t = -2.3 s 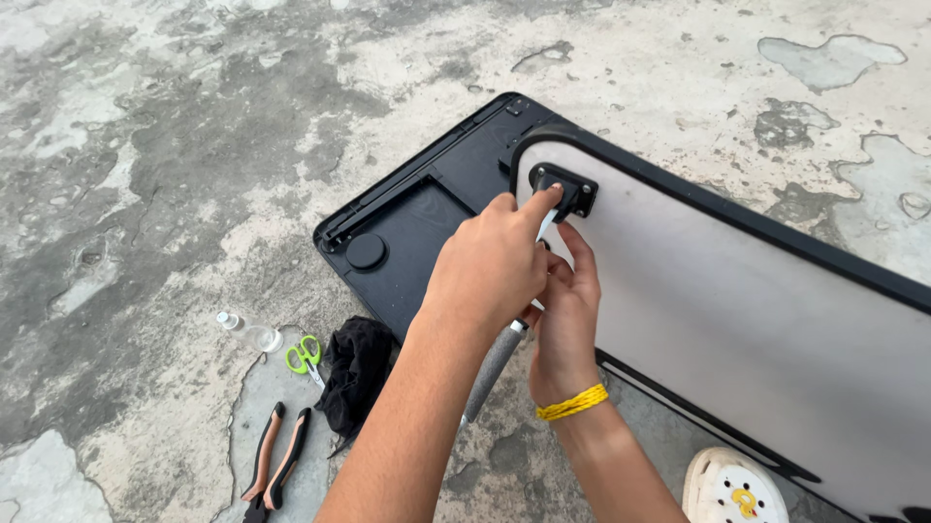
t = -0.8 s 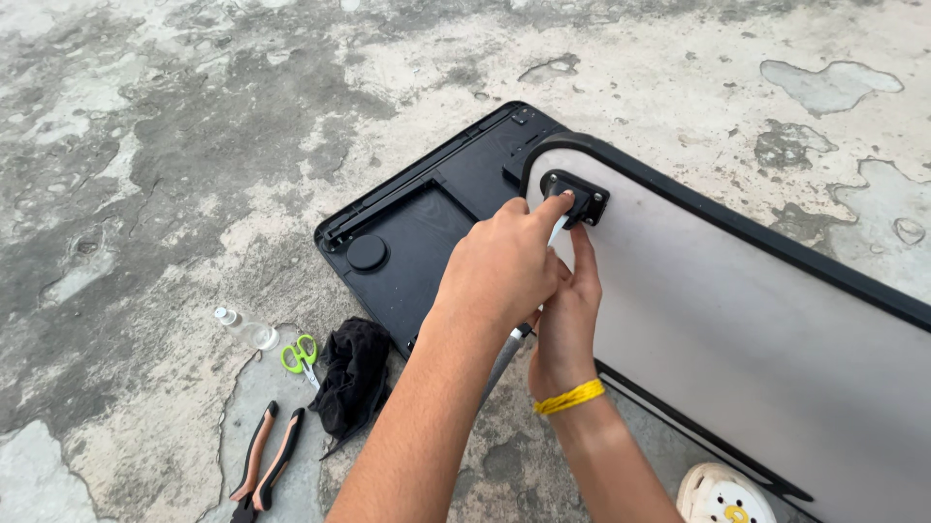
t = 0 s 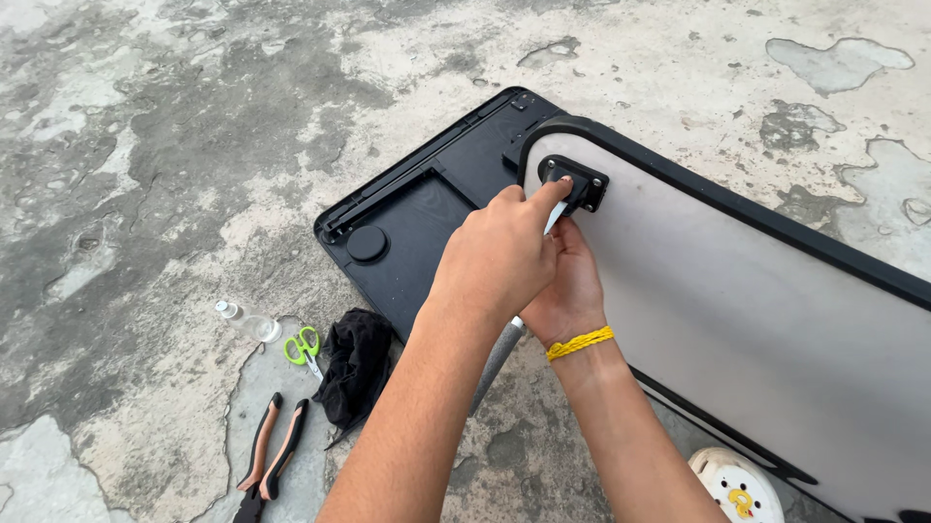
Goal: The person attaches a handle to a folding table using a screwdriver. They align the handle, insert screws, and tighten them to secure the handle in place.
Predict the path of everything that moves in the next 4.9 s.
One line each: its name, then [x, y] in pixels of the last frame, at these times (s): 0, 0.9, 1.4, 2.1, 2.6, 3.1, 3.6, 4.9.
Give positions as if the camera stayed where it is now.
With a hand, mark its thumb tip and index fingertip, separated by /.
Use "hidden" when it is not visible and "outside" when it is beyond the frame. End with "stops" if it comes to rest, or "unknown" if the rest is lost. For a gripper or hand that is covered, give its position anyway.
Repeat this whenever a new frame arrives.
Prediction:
white folding table with black rim: [745, 328] [747, 322] [738, 318] [730, 310] [736, 310] [735, 311] [736, 314] [731, 304]
white tube handle with grey foam grip: [496, 360] [500, 354] [500, 349] [503, 345] [498, 353] [498, 354] [499, 351] [507, 341]
right hand: [561, 214]/[524, 203] [566, 203]/[534, 195] [561, 209]/[527, 204] [556, 208]/[522, 199] [566, 210]/[522, 200] [568, 208]/[526, 196] [568, 205]/[544, 203] [568, 204]/[534, 196]

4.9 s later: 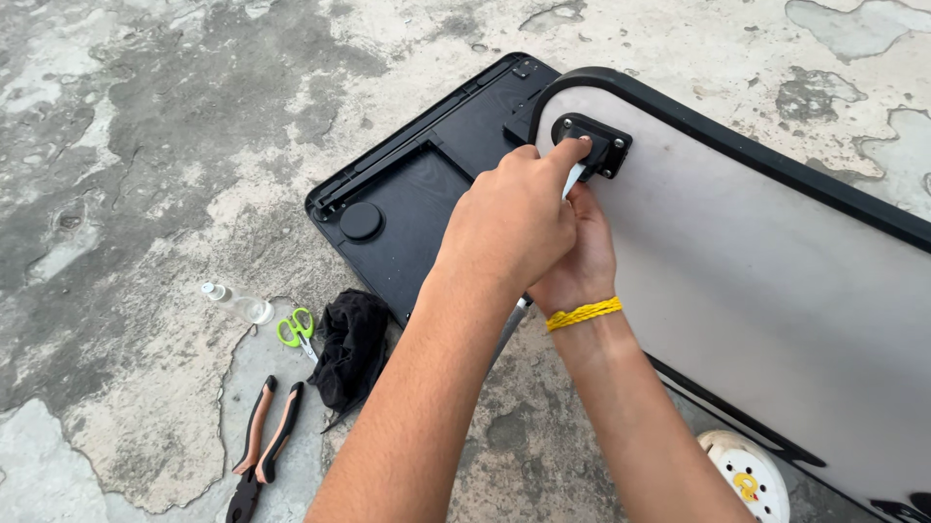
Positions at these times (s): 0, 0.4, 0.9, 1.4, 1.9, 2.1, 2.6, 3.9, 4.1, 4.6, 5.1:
white folding table with black rim: [756, 291] [759, 291] [761, 299] [757, 290] [754, 293] [748, 289] [750, 291] [823, 428] [843, 483] [794, 518] [735, 518]
white tube handle with grey foam grip: [508, 331] [502, 335] [500, 343] [499, 337] [501, 342] [499, 343] [498, 346] [482, 406] [465, 431] [426, 486] [432, 464]
small screwdriver with red shaft and tan handle: hidden hidden hidden hidden hidden hidden hidden hidden hidden [429, 396] [471, 242]
left hand: [557, 202]/[578, 143] [556, 205]/[579, 143] [548, 216]/[575, 146] [556, 211]/[582, 142] [559, 212]/[579, 143] [555, 209]/[575, 145] [557, 212]/[578, 144] [511, 290]/[528, 214] [487, 325]/[503, 247] [398, 243]/[397, 219] [407, 209]/[393, 187]
right hand: [574, 179]/[537, 170] [583, 144]/[561, 175] [567, 185]/[535, 176] [575, 176]/[543, 163] [567, 179]/[536, 174] [569, 182]/[537, 171] [579, 195]/[552, 178] [608, 247]/[582, 249] [616, 282]/[588, 277] [527, 371]/[485, 275] [503, 254]/[491, 269]

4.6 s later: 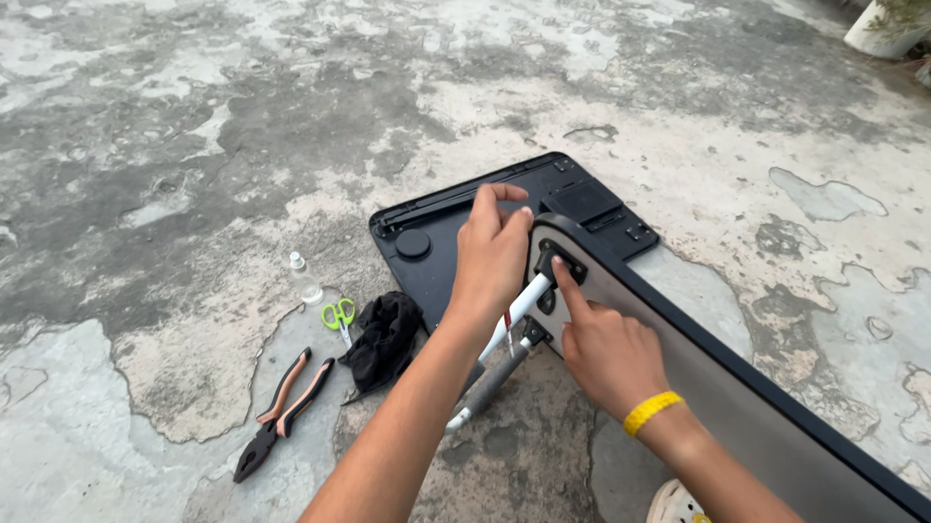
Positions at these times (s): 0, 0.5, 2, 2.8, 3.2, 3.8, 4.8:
white folding table with black rim: [735, 421] [699, 419] [707, 347] [706, 345] [707, 346] [725, 351] [718, 339]
white tube handle with grey foam grip: [492, 381] [494, 372] [463, 365] [464, 366] [463, 364] hidden hidden
small screwdriver with red shaft and tan handle: [508, 320] [558, 227] [639, 186] [636, 183] [634, 181] [608, 210] [601, 209]
left hand: [521, 212]/[517, 203] [533, 194]/[512, 189] [584, 244]/[568, 256] stops
right hand: [569, 328]/[555, 257] [580, 234]/[564, 250] [630, 183]/[635, 183] [629, 176]/[634, 175] [620, 182]/[634, 177] [628, 200]/[629, 203] [612, 203]/[616, 201]

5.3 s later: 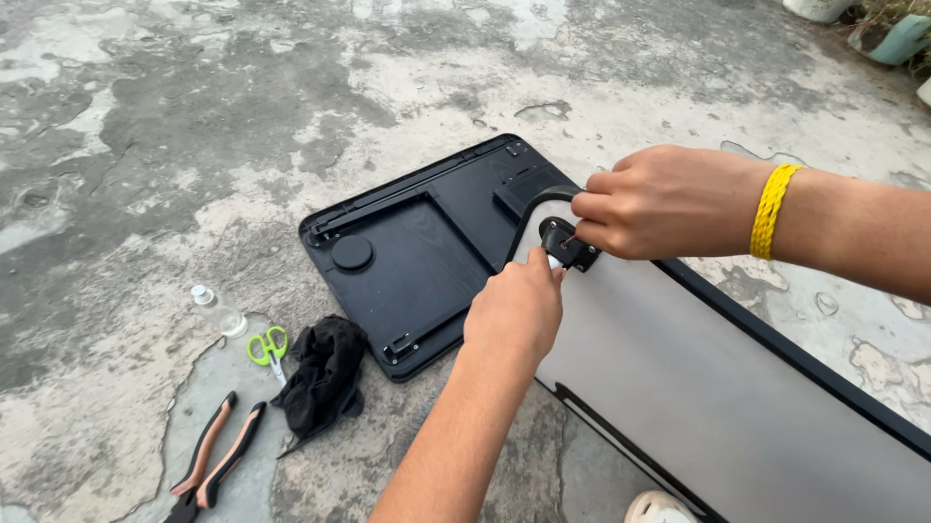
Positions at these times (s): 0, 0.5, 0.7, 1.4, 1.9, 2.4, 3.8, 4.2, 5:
white folding table with black rim: [710, 385] [727, 392] [731, 392] [748, 405] [741, 398] [756, 399] [781, 402] [768, 386] [773, 382]
white tube handle with grey foam grip: hidden [410, 407] [415, 397] [409, 397] [408, 395] [425, 372] [449, 340] [448, 339] [450, 332]
small screwdriver with red shaft and tan handle: [575, 235] [590, 228] [588, 230] [581, 236] [576, 241] hidden [626, 215] [625, 196] [627, 199]
left hand: [559, 269]/[538, 277] [565, 268]/[539, 272] [564, 269]/[538, 275] [562, 275]/[535, 279] [556, 274]/[532, 277] [579, 265]/[550, 264] [589, 245]/[565, 245] stops
right hand: [617, 214]/[621, 216] [605, 226]/[616, 212] [595, 217]/[599, 212] [608, 225]/[622, 219] [598, 238]/[618, 228] [618, 217]/[627, 216] [659, 214]/[646, 213] [653, 182]/[647, 188] [656, 185]/[657, 192]

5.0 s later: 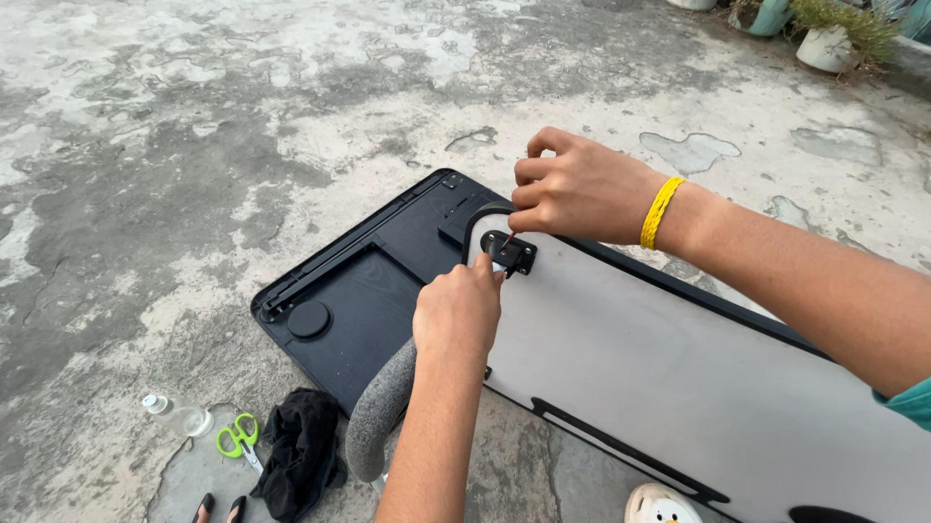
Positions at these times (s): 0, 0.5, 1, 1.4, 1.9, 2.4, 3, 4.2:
white tube handle with grey foam grip: [383, 397] [381, 401] [381, 399] [373, 404] [367, 410] [370, 410] [368, 415] [371, 408]
small screwdriver with red shaft and tan handle: [514, 234] [516, 231] [520, 243] [507, 248] [504, 242] hidden hidden [533, 240]
right hand: [535, 216]/[538, 222] [526, 216]/[532, 213] [537, 238]/[550, 230] [535, 219]/[541, 218] [531, 226]/[534, 227] [511, 247]/[520, 237] [510, 228]/[528, 223] [557, 236]/[541, 231]

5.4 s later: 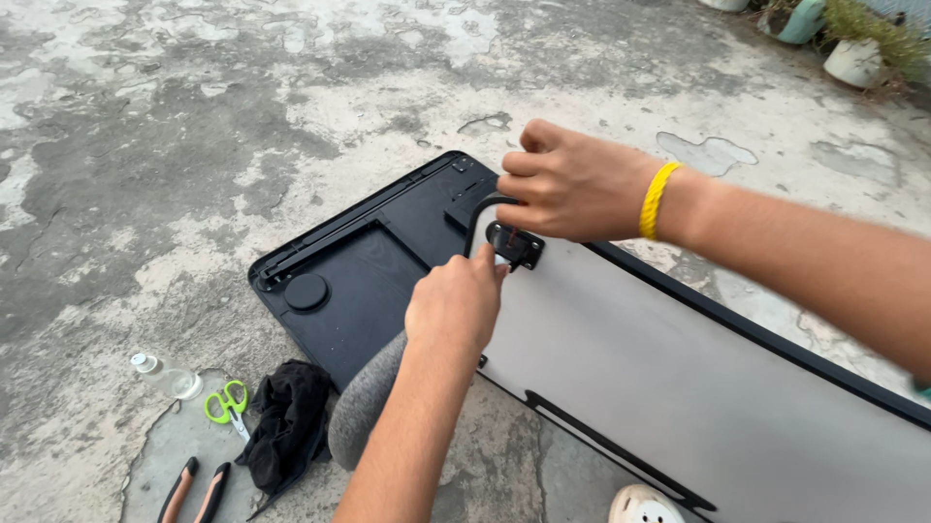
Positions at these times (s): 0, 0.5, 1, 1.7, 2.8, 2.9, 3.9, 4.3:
white folding table with black rim: [684, 372] [660, 364] [689, 381] [657, 364] [654, 339] [654, 342] [662, 336] [660, 321]
white tube handle with grey foam grip: [364, 388] [364, 391] [369, 394] [358, 398] [374, 365] [372, 365] [388, 319] [437, 257]
small screwdriver with red shaft and tan handle: [515, 232] [507, 234] [516, 239] [521, 304] [532, 282] [531, 278] [573, 286] [646, 209]
left hand: [504, 269]/[483, 272] [501, 265]/[480, 273] [503, 271]/[482, 271] [506, 265]/[490, 237] [516, 241]/[503, 216] [514, 244]/[502, 219] [512, 227]/[515, 202] [517, 221]/[529, 206]
right hand: [528, 206]/[543, 206] [527, 212]/[540, 215] [536, 232]/[545, 230] [512, 274]/[496, 282] [505, 241]/[508, 249] [505, 248]/[509, 254] [564, 250]/[549, 234] [621, 220]/[644, 184]

